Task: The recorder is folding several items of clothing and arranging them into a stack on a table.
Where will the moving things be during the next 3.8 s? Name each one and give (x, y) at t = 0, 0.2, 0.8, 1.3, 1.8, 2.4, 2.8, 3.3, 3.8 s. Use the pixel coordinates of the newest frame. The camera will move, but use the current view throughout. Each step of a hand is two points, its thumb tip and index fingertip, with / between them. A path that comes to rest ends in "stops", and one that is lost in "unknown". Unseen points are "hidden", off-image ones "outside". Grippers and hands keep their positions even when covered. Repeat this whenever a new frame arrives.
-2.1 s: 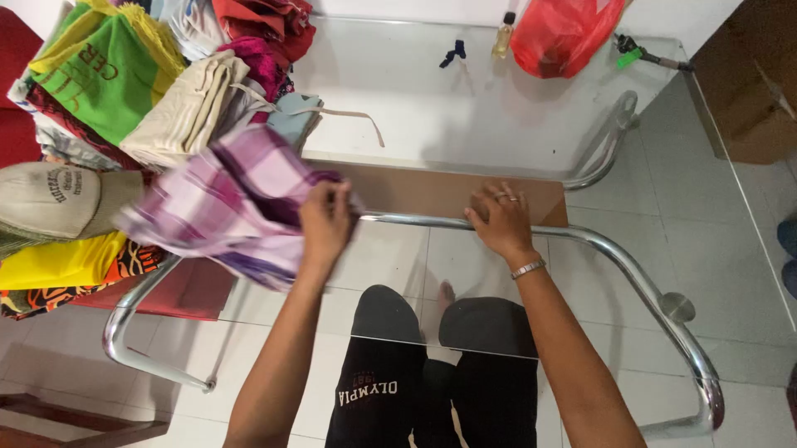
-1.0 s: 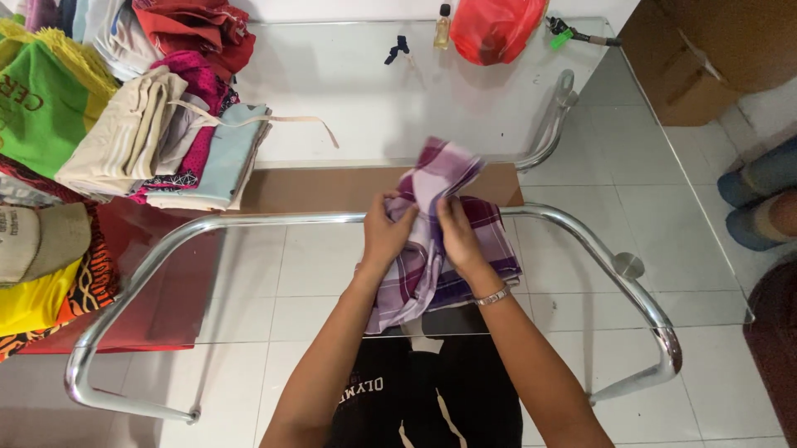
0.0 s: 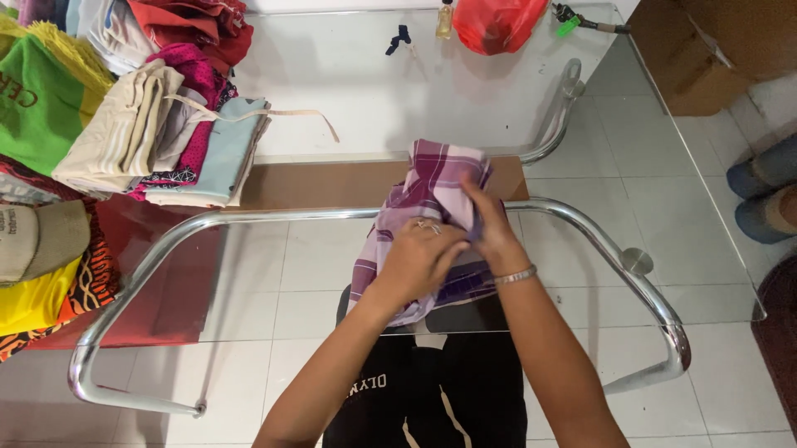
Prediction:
purple plaid cloth: (433, 218) (454, 223) (463, 181) (472, 172) (413, 147) (448, 221) (435, 254) (434, 248) (436, 243)
left hand: (460, 244)/(459, 234) (425, 216)/(395, 187) (324, 153)/(307, 153) (259, 176)/(265, 168) outside (326, 133)/(328, 143) (427, 150)/(431, 152) (405, 152)/(414, 163) (390, 140)/(410, 147)
right hand: (467, 179)/(453, 177) (511, 150)/(498, 145) (672, 71)/(662, 62) (697, 63)/(689, 58) (705, 62)/(692, 68) (568, 118)/(568, 128) (438, 141)/(443, 136) (429, 196)/(419, 175) (468, 177)/(459, 131)

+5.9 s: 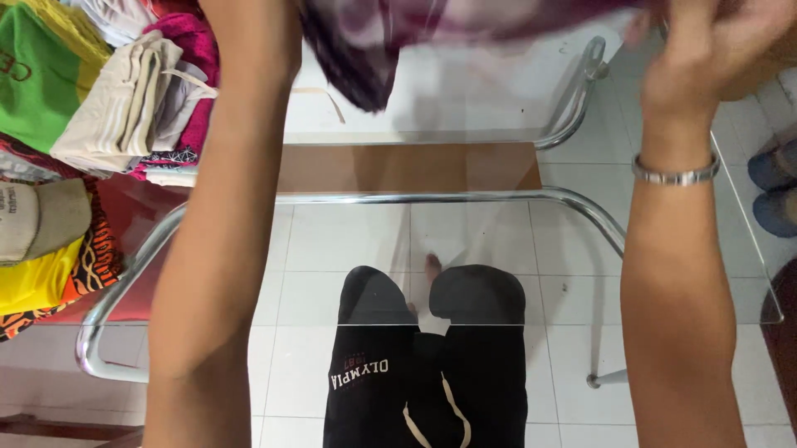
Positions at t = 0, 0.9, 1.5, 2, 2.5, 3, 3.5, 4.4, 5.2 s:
purple plaid cloth: (423, 25) (426, 193) (424, 165) (439, 201) (438, 201) (441, 192) (438, 192) (435, 197) (435, 197)
left hand: (306, 15)/outside (347, 190)/(350, 188) (367, 143)/(337, 156) (379, 203)/(366, 188) (378, 158)/(352, 137) (375, 132)/(369, 127) (373, 147)/(364, 128) (421, 199)/(413, 175) (414, 217)/(392, 176)
right hand: outside/(660, 18) (513, 189)/(509, 189) (496, 137)/(507, 132) (499, 215)/(517, 186) (489, 176)/(512, 169) (506, 156)/(522, 158) (504, 148)/(516, 144) (428, 195)/(431, 169) (444, 189)/(467, 160)

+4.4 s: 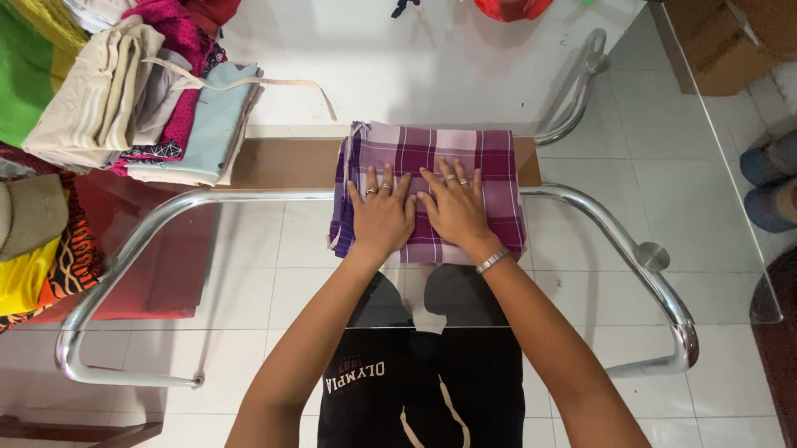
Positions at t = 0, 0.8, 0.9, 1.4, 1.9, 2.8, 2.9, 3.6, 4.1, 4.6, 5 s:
purple plaid cloth: (430, 193) (430, 193) (430, 193) (430, 193) (426, 199) (414, 205) (413, 205) (468, 199) (543, 221) (580, 241) (589, 242)
left hand: (413, 198)/(405, 173) (407, 218)/(383, 175) (409, 221)/(382, 174) (408, 222)/(369, 172) (407, 219)/(364, 174) (345, 199)/(316, 177) (342, 206)/(318, 176) (419, 160)/(405, 139) (521, 165)/(517, 140) (568, 177)/(582, 153) (569, 200)/(576, 163)
right hand: (421, 195)/(423, 167) (438, 189)/(462, 157) (428, 201)/(449, 160) (421, 213)/(435, 175) (481, 185)/(527, 156) (475, 185)/(492, 170) (467, 178)/(486, 155) (544, 204)/(563, 208) (641, 242)/(657, 254) (693, 273)/(713, 285) (660, 259)/(687, 253)

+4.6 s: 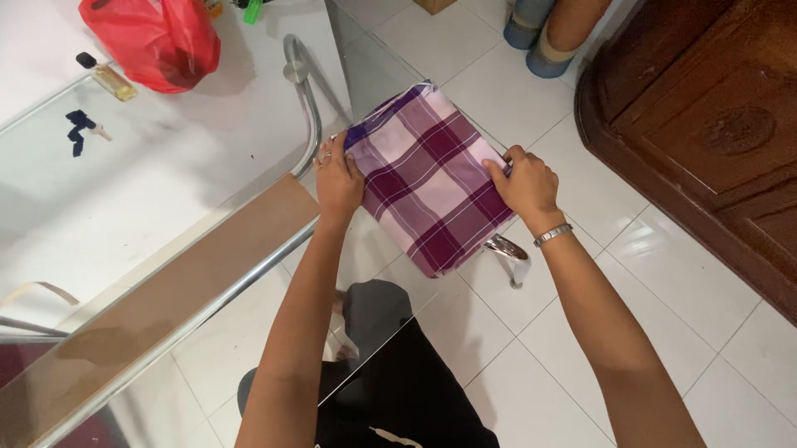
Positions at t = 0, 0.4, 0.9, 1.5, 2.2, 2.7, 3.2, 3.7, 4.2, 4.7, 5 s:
purple plaid cloth: (430, 180) (431, 179) (410, 166) stops
left hand: (348, 156)/(343, 130) (361, 174)/(342, 142) (246, 280)/(234, 264) (63, 425)/(33, 424) (33, 433)/outside (30, 433)/(14, 438) outside outside outside outside outside
right hand: (485, 164)/(508, 161) (454, 173)/(468, 154) (278, 223)/(276, 212) (81, 386)/(43, 373) outside outside unknown

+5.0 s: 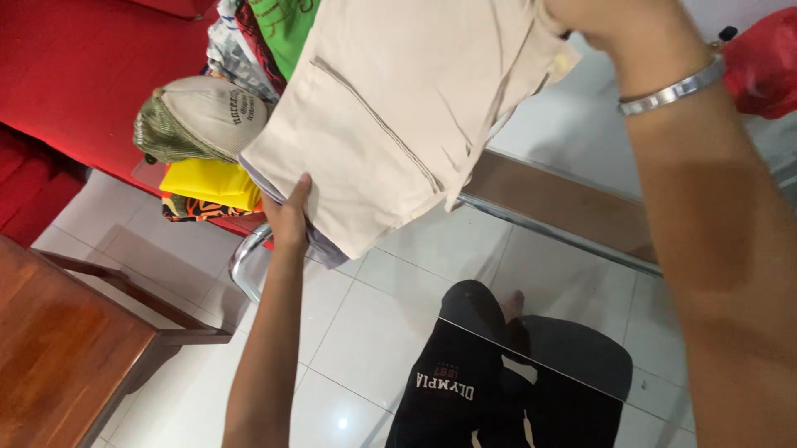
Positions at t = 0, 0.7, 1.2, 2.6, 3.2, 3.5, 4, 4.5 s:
beige drawstring pants: (398, 112) (345, 167) (351, 157) (538, 229) (535, 225) (538, 226) (538, 229) (544, 232)
lavender elastic-waist garment: (318, 243) (301, 224) (329, 193) stops
left hand: (306, 179)/(278, 164) (337, 188)/(269, 164) (329, 155)/(314, 131) (446, 179)/(444, 165) (440, 170)/(436, 153) (440, 172)/(435, 154) (434, 184)/(429, 163) (451, 200)/(438, 168)
right hand: outside/(551, 17) (347, 118)/(339, 102) (370, 110)/(368, 80) (653, 312)/(683, 258) (720, 283)/(715, 270) (760, 278)/(751, 257) outside (745, 217)/(723, 170)

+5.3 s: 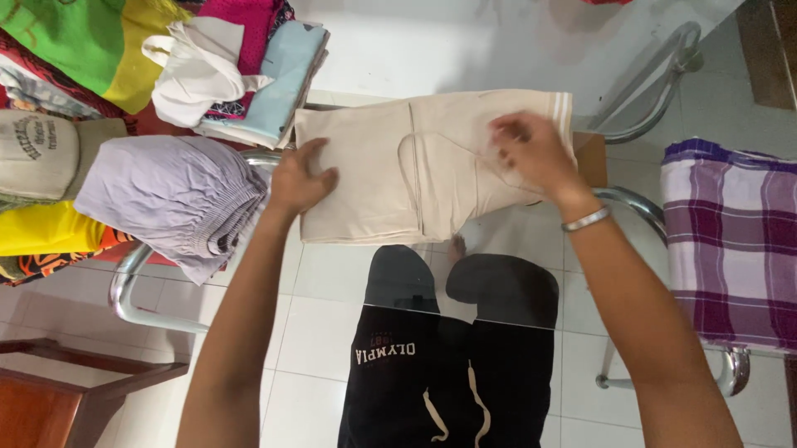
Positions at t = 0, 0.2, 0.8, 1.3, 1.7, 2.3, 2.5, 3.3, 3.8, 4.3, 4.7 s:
beige drawstring pants: (427, 165) (431, 164) (434, 160) (450, 161) (443, 161) (399, 160) (396, 162) (392, 158) (384, 164) (422, 163) (598, 154)
left hand: (335, 174)/(320, 143) (325, 174)/(319, 142) (341, 165)/(324, 138) (336, 166)/(330, 142) (329, 169)/(331, 145) (337, 167)/(333, 153) (336, 166)/(332, 154) (370, 161)/(337, 160) (336, 160)/(325, 156) (373, 144)/(370, 134) (524, 138)/(524, 107)
right hand: (496, 135)/(493, 126) (537, 150)/(582, 119) (536, 165)/(553, 146) (558, 150)/(589, 136) (531, 125)/(552, 93) (376, 170)/(382, 137) (358, 200)/(363, 167) (419, 168)/(435, 145) (421, 167)/(462, 141) (465, 151)/(479, 148) (665, 142)/(682, 138)

